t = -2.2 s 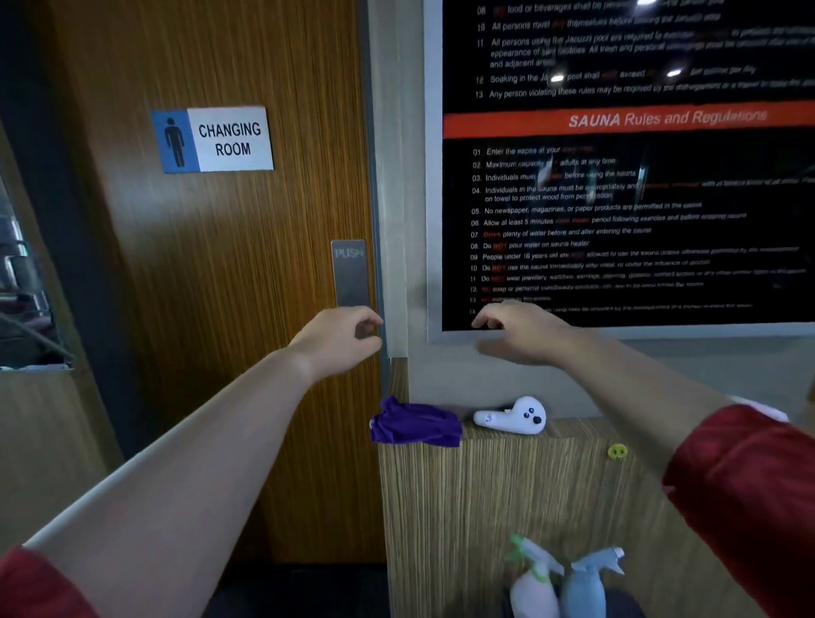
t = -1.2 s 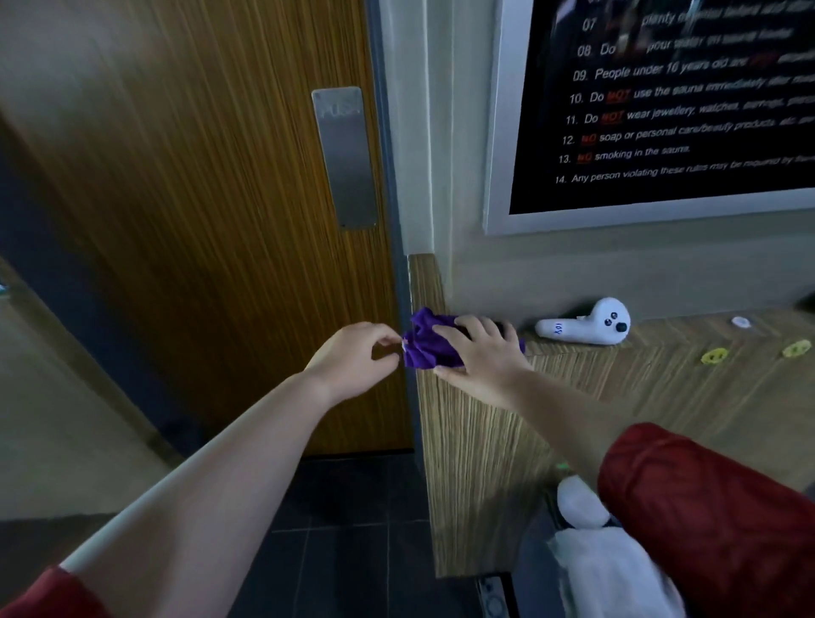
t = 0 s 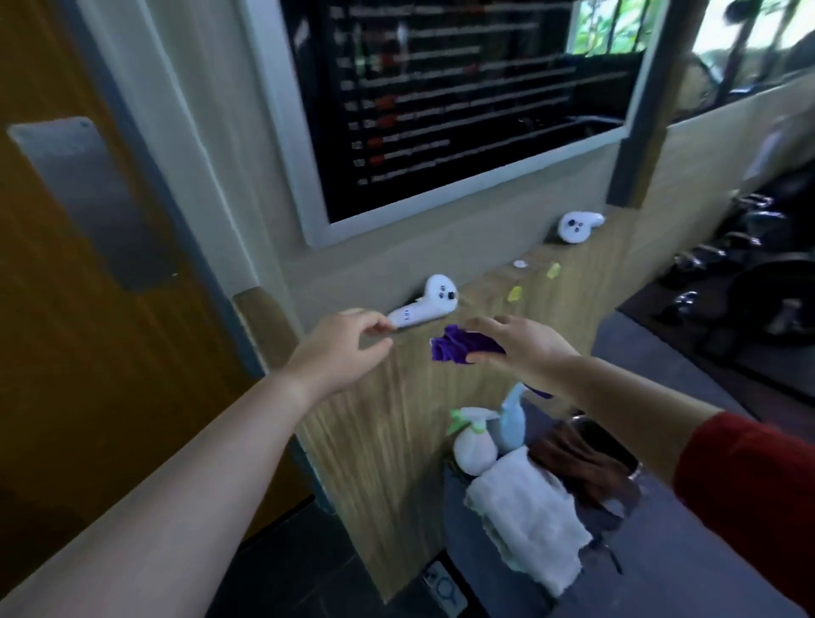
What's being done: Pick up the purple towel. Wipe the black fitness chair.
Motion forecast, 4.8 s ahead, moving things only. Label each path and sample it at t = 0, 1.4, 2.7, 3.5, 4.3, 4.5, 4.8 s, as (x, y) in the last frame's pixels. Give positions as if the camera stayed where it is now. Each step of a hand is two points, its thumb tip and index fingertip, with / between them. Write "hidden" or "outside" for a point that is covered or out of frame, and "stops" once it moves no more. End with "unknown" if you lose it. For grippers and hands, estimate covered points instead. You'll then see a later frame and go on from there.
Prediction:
left hand: (390, 341)/(393, 331) outside unknown

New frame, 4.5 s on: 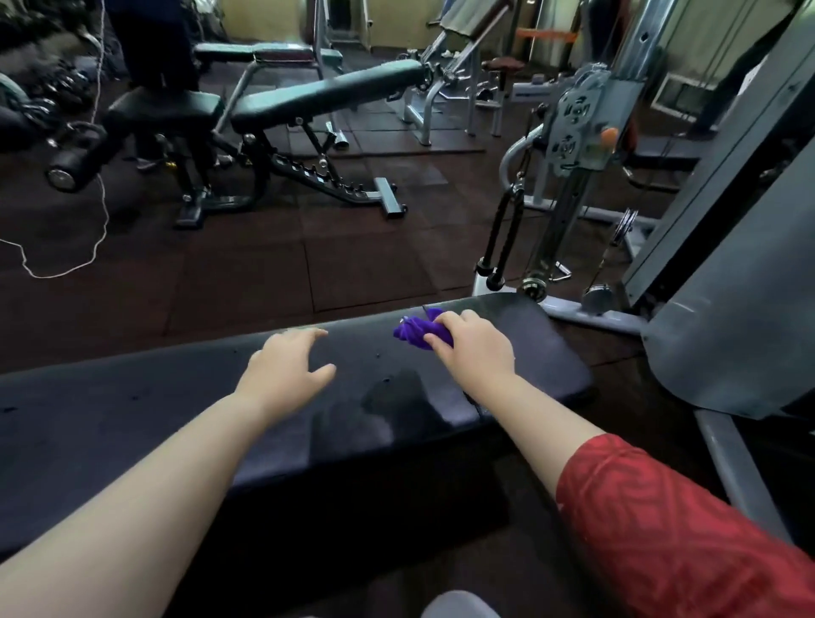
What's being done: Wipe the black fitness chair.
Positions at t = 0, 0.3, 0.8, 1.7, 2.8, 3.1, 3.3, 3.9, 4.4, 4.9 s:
purple towel: (422, 330) (425, 378) (411, 355) (419, 308) (521, 310) (476, 317) (514, 299) (513, 327) (529, 350) (525, 325)
left hand: (332, 364)/(325, 331) (360, 396)/(346, 359) (359, 387)/(346, 357) (383, 319)/(377, 310) (425, 337)/(417, 315) (445, 328)/(433, 306) (464, 330)/(453, 308) (473, 344)/(463, 318) stops
right hand: (429, 335)/(439, 330) (430, 387)/(437, 371) (414, 366)/(416, 353) (427, 315)/(423, 308) (521, 325)/(522, 311) (486, 331)/(475, 318) (524, 311)/(513, 299) (531, 343)/(514, 329) (541, 373)/(530, 353) (534, 344)/(525, 327)

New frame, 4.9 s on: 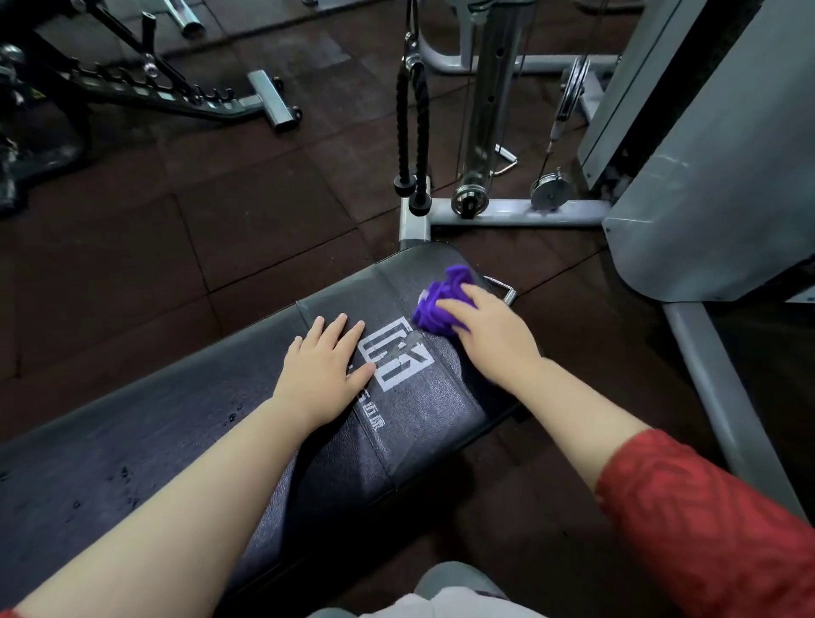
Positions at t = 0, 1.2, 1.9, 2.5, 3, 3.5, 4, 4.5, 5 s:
purple towel: (442, 302) (465, 346) (391, 343) (285, 394) (247, 467) (205, 486) (204, 354) (186, 562) (129, 403)
left hand: (373, 360)/(359, 318) (369, 365)/(352, 316) (227, 430)/(208, 381) (160, 461)/(147, 422) (139, 464)/(145, 429) (120, 474)/(121, 436) (97, 532)/(89, 486) (74, 549)/(78, 507) (37, 587)/(35, 537)
right hand: (458, 328)/(443, 305) (487, 368)/(465, 346) (409, 361)/(393, 341) (315, 415)/(290, 399) (294, 474)/(257, 469) (244, 500)/(207, 485) (215, 369)/(205, 343) (224, 560)/(189, 572) (151, 418)/(138, 408)

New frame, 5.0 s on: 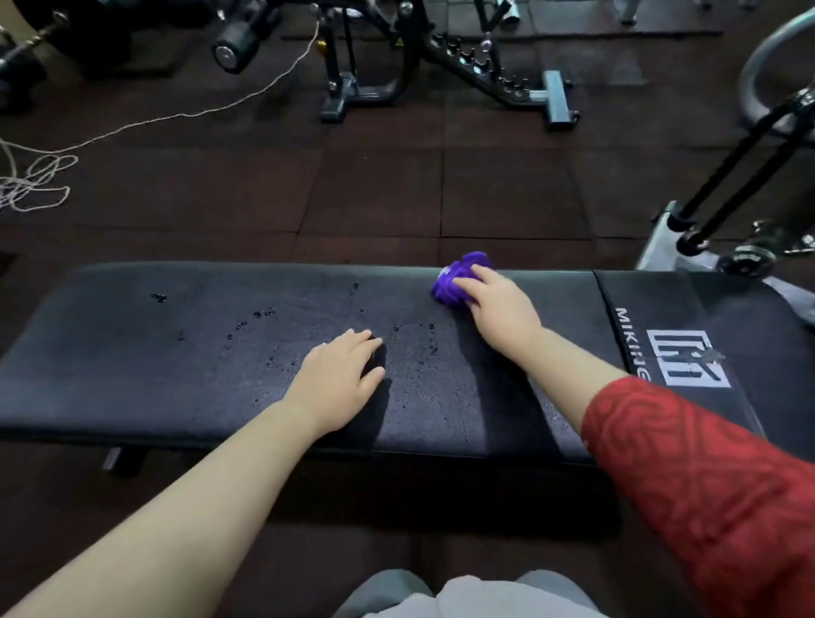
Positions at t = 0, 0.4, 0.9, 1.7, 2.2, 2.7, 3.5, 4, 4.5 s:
purple towel: (458, 280) (477, 380) (549, 388) (576, 369) (491, 402) (461, 391) (461, 356) (367, 406) (341, 374)
left hand: (380, 364)/(379, 334) (411, 361)/(410, 341) (470, 390)/(464, 365) (423, 405)/(419, 367) (381, 416)/(376, 376) (376, 393)/(370, 354) (323, 413)/(316, 373) (292, 421)/(282, 385) (271, 414)/(267, 378)
right hand: (469, 299)/(459, 287) (502, 416)/(482, 391) (579, 435)/(555, 399) (557, 389)/(565, 369) (521, 438)/(503, 405) (456, 429)/(451, 389) (471, 386)/(462, 360) (384, 443)/(368, 413) (352, 407)/(344, 378)

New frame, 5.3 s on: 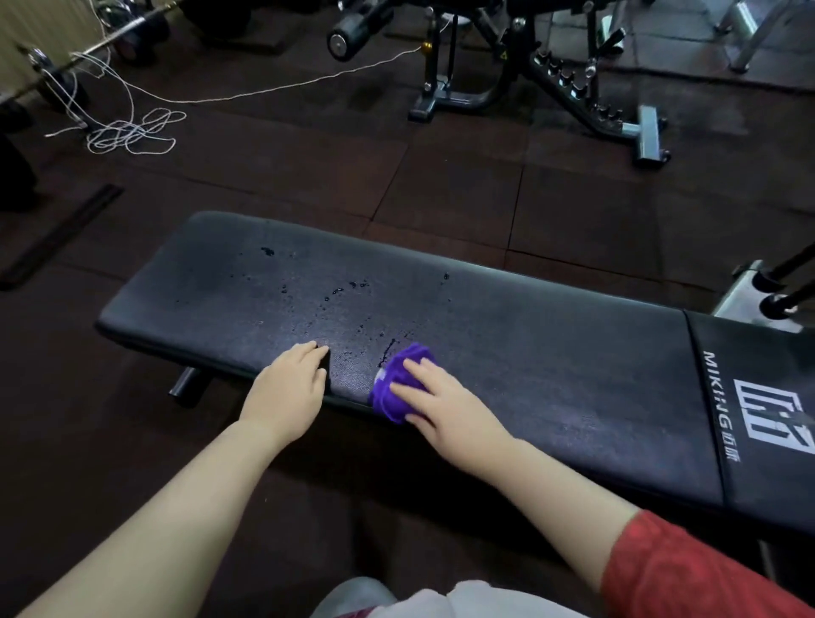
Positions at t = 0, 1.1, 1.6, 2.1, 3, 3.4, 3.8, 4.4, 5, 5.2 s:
purple towel: (401, 382) (441, 361) (310, 336) (563, 324) (508, 306) (363, 289) (396, 322) (303, 314) (443, 252) (351, 250)
left hand: (320, 367)/(322, 341) (299, 367)/(311, 335) (250, 346)/(261, 316) (346, 353)/(355, 326) (344, 367)/(335, 329) (277, 345)/(270, 306) (223, 335)/(224, 299) (210, 321)/(213, 302) (247, 323)/(242, 296) (237, 318)/(230, 297)
right hand: (410, 416)/(399, 388) (436, 390)/(439, 362) (314, 357)/(310, 333) (558, 340)/(565, 322) (512, 331)/(508, 306) (360, 312)/(361, 290) (400, 350)/(396, 324) (314, 345)/(307, 319) (431, 256)/(447, 253) (338, 268)/(350, 251)

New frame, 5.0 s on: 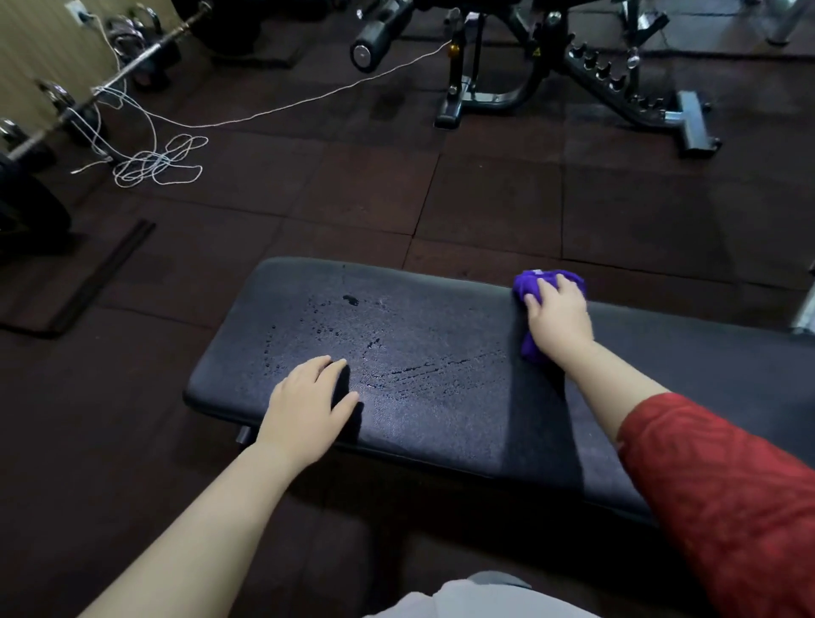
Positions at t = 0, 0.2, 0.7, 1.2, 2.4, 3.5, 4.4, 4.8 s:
purple towel: (545, 289) (447, 296) (519, 311) (450, 388) (394, 297) (294, 381) (268, 379) (261, 412)
left hand: (354, 392)/(340, 358) (344, 387)/(327, 360) (337, 395)/(327, 363) (322, 379)/(313, 355) (261, 375)/(258, 346) (226, 393)/(222, 368) (210, 399)/(208, 374) (195, 393)/(196, 370)
right hand: (533, 296)/(546, 289) (437, 318)/(444, 297) (514, 333)/(517, 312) (474, 406)/(451, 392) (384, 319)/(388, 298) (304, 408)/(295, 393) (273, 414)/(269, 394) (277, 427)/(256, 422)

